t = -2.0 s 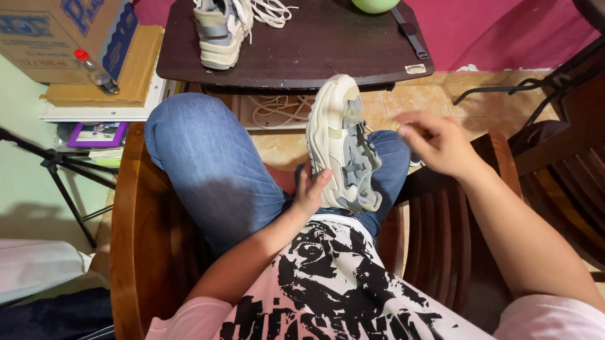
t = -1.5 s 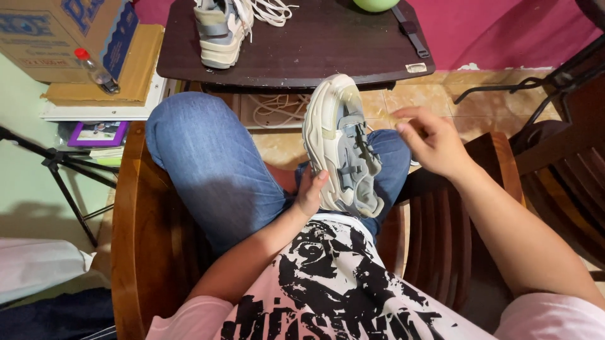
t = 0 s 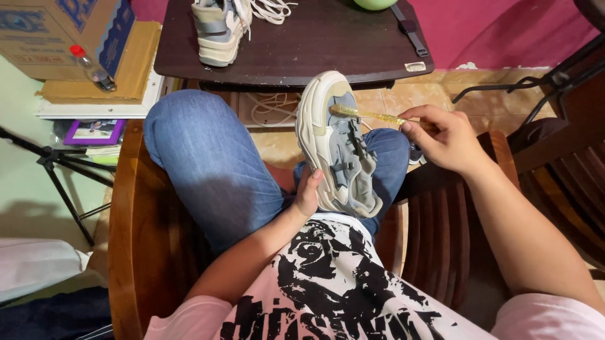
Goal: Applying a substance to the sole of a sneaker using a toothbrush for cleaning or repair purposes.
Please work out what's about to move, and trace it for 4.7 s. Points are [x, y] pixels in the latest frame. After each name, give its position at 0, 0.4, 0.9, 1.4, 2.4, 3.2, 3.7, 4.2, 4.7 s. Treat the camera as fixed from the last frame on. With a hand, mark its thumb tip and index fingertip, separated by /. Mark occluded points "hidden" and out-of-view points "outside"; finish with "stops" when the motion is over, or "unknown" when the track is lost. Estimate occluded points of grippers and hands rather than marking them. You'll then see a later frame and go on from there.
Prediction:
white and grey unlaced sneaker: [336, 145] [333, 145] [340, 149] [352, 158] [345, 153] [337, 147] [341, 149] [347, 154] [346, 151]
yellow toothbrush: [372, 116] [372, 120] [382, 113] [385, 111] [385, 114] [388, 117] [393, 117] [378, 129] [386, 115]
left hand: [319, 168]/[322, 146] [314, 167]/[320, 148] [322, 172]/[330, 150] [330, 178]/[341, 154] [328, 170]/[334, 146] [315, 169]/[321, 150] [322, 167]/[329, 145] [328, 169]/[337, 146] [328, 166]/[334, 145]
right hand: [404, 126]/[400, 120] [408, 130]/[405, 126] [413, 121]/[414, 117] [413, 120]/[412, 115] [408, 118]/[404, 109] [419, 127]/[415, 127] [424, 126]/[420, 122] [409, 133]/[402, 130] [414, 123]/[410, 121]

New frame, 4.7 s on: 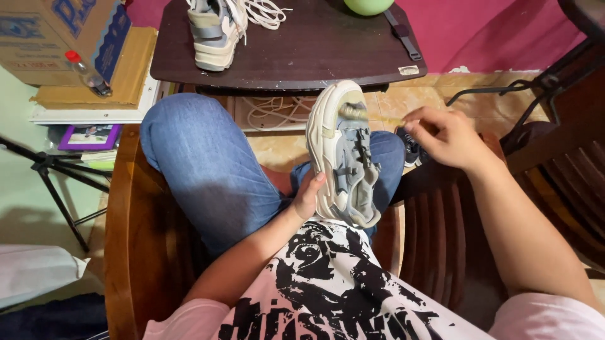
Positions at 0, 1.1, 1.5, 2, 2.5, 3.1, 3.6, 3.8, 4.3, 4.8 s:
white and grey unlaced sneaker: [342, 154] [337, 144] [335, 143] [340, 143] stops
yellow toothbrush: [380, 117] [357, 138] [363, 134] [375, 114] [383, 110] [375, 129] [367, 141] [364, 136] [375, 132] [363, 123]
left hand: [324, 169]/[330, 148] [334, 167]/[316, 150] [334, 165]/[313, 146] [339, 169]/[316, 146] [340, 170]/[317, 144] [340, 171]/[316, 144] [337, 169]/[317, 148] [336, 167]/[316, 149] [339, 164]/[320, 148] [338, 162]/[319, 153]
right hand: [408, 125]/[403, 123] [386, 142]/[381, 137] [393, 141]/[389, 136] [406, 128]/[405, 122] [418, 126]/[416, 119] [409, 139]/[404, 134] [399, 147]/[393, 143] [392, 144]/[388, 141] [390, 142]/[385, 137] [392, 135]/[384, 128]

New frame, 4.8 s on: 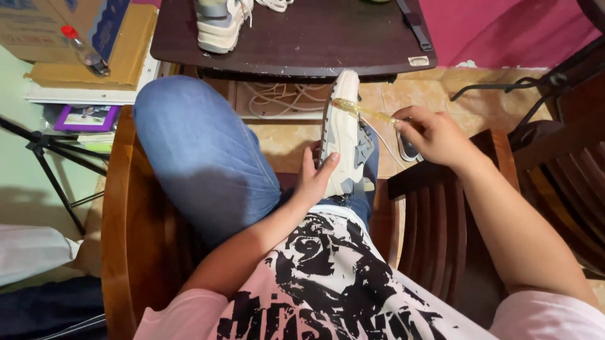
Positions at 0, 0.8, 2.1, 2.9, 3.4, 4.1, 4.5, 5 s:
white and grey unlaced sneaker: [344, 137] [329, 128] [327, 126] [336, 130] [336, 130] [331, 129] stops
yellow toothbrush: [370, 113] [362, 107] [367, 105] [361, 130] [359, 127] [360, 121] [364, 114] [358, 133]
left hand: [342, 152]/[323, 143] [329, 146]/[307, 132] [326, 148]/[304, 128] [320, 150]/[317, 135] [319, 149]/[320, 133] [313, 150]/[316, 128] [309, 151]/[309, 128] [310, 152]/[311, 130]
right hand: [398, 126]/[391, 119] [392, 124]/[383, 113] [401, 122]/[394, 113] [397, 135]/[389, 129] [397, 130]/[388, 125] [394, 130]/[384, 126] [400, 126]/[390, 124] [394, 136]/[386, 135]

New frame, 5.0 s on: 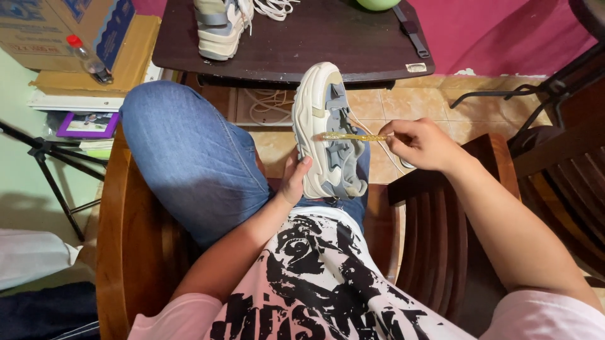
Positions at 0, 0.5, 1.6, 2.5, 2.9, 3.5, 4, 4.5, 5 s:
white and grey unlaced sneaker: [327, 133] [331, 134] [336, 137] [332, 139] [333, 139] [334, 141] stops
yellow toothbrush: [355, 137] [359, 113] [370, 106] [360, 120] [355, 131] [360, 122] [363, 123] [367, 116] [363, 121]
left hand: [308, 156]/[309, 135] [316, 159]/[314, 140] [326, 159]/[315, 136] [326, 154]/[310, 138] [326, 153]/[309, 138] [327, 153]/[312, 138] [328, 153]/[316, 141] [326, 152]/[317, 140] [324, 150]/[317, 140]
right hand: [390, 140]/[383, 139] [394, 127]/[386, 123] [403, 122]/[394, 115] [388, 130]/[380, 123] [384, 140]/[377, 136] [388, 133]/[381, 126] stops

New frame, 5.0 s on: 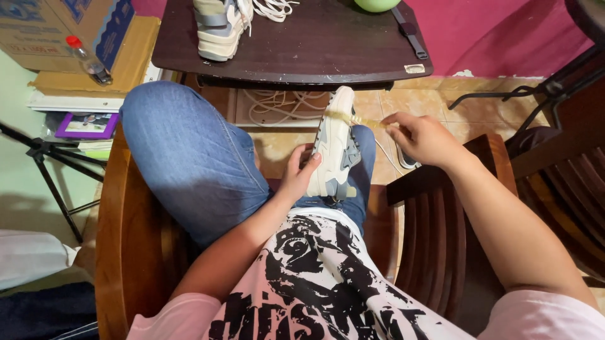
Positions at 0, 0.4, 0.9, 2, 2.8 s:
yellow toothbrush: [362, 122] [354, 142] [358, 126] [355, 129] [360, 121]
right hand: [389, 132]/[384, 125] [383, 147]/[376, 145] [388, 136]/[379, 134] [384, 140]/[377, 137] [389, 131]/[382, 126]

